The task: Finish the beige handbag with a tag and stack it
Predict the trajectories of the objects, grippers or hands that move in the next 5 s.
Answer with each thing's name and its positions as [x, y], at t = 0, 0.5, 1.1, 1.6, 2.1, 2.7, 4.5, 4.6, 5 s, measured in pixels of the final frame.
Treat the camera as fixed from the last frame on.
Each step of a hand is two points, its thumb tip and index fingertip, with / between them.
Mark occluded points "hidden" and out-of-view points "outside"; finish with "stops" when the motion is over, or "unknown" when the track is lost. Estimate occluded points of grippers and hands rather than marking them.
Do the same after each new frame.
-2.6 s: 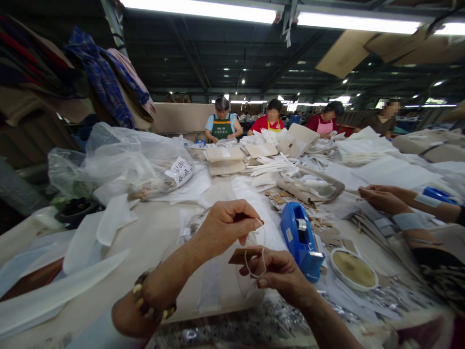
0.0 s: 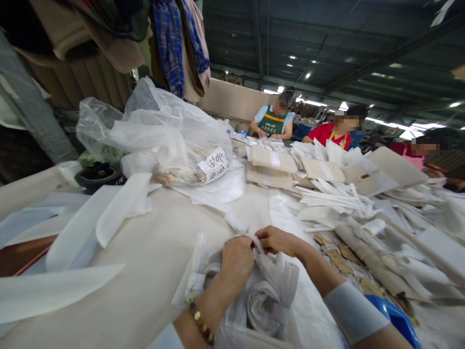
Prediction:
brown hang tag with string: hidden hidden [285, 246] [265, 233] [257, 236] [249, 231] hidden [246, 237] [228, 232]
left hand: [249, 245]/[253, 249] [251, 246]/[255, 251] [259, 241]/[258, 247] [255, 242]/[258, 228] [256, 237]/[252, 226] [251, 230]/[250, 238] [238, 234]/[239, 223] [240, 238]/[242, 227] [240, 241]/[245, 230]
right hand: [258, 248]/[256, 251] [267, 251]/[266, 251] [273, 241]/[269, 235] [267, 233]/[266, 234] [253, 238]/[259, 246] [251, 246]/[250, 250] unknown

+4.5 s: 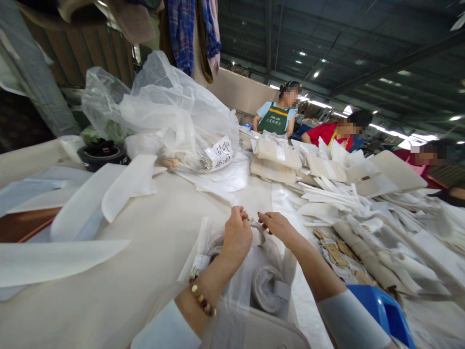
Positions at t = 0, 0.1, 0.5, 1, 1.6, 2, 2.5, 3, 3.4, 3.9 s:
brown hang tag with string: hidden [252, 223] [234, 218] hidden hidden hidden hidden hidden hidden hidden
left hand: [244, 220]/[246, 210] [246, 224]/[249, 214] [246, 227]/[251, 217] [256, 231]/[263, 218] [255, 231]/[257, 212] [257, 231]/[264, 219] [262, 233]/[268, 224] [267, 237]/[266, 238] [260, 223]/[262, 216] [263, 214]/[268, 213]

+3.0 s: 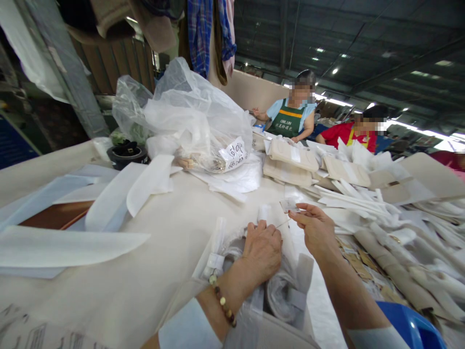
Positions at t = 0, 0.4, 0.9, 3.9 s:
left hand: [280, 240]/[280, 242] [274, 226]/[275, 218] [278, 216]/[283, 216] unknown
right hand: [289, 211]/[295, 207] [286, 259]/[283, 240] [239, 311]/[234, 286] unknown

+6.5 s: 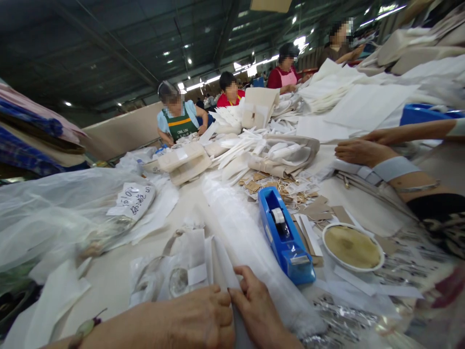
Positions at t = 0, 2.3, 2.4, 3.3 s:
beige handbag: [193, 296] [167, 347] [168, 348] [173, 339]
long white foam strip: [227, 281] [222, 316] [222, 289] [222, 278]
left hand: outside [126, 319]/[125, 307] unknown
right hand: [235, 290]/[230, 273] [226, 331]/[225, 341] [226, 323]/[223, 331] [227, 312]/[223, 323]

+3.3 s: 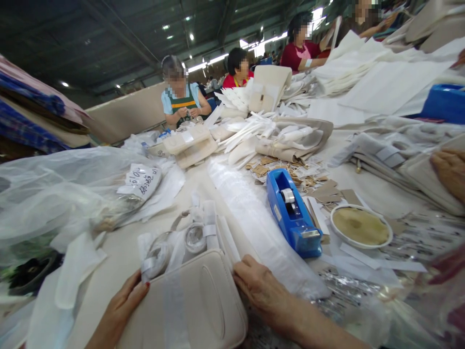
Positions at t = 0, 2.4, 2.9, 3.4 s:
beige handbag: [185, 301] [101, 258] stops
left hand: [149, 280]/[147, 268] [124, 222]/[155, 209] unknown
right hand: [237, 278]/[233, 287] [11, 202]/[25, 208] unknown

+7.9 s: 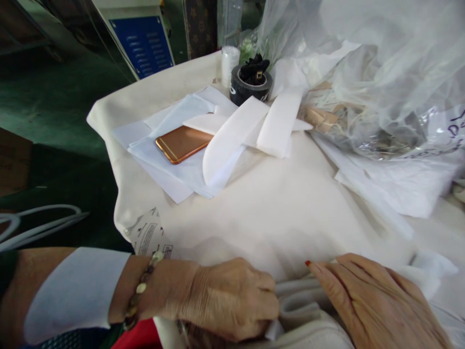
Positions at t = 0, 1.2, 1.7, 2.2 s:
beige handbag: [309, 320] [303, 339] outside outside
left hand: [267, 329]/[248, 326] [294, 302]/[270, 287] unknown
right hand: [335, 285]/[309, 272] [301, 247]/[302, 250] unknown

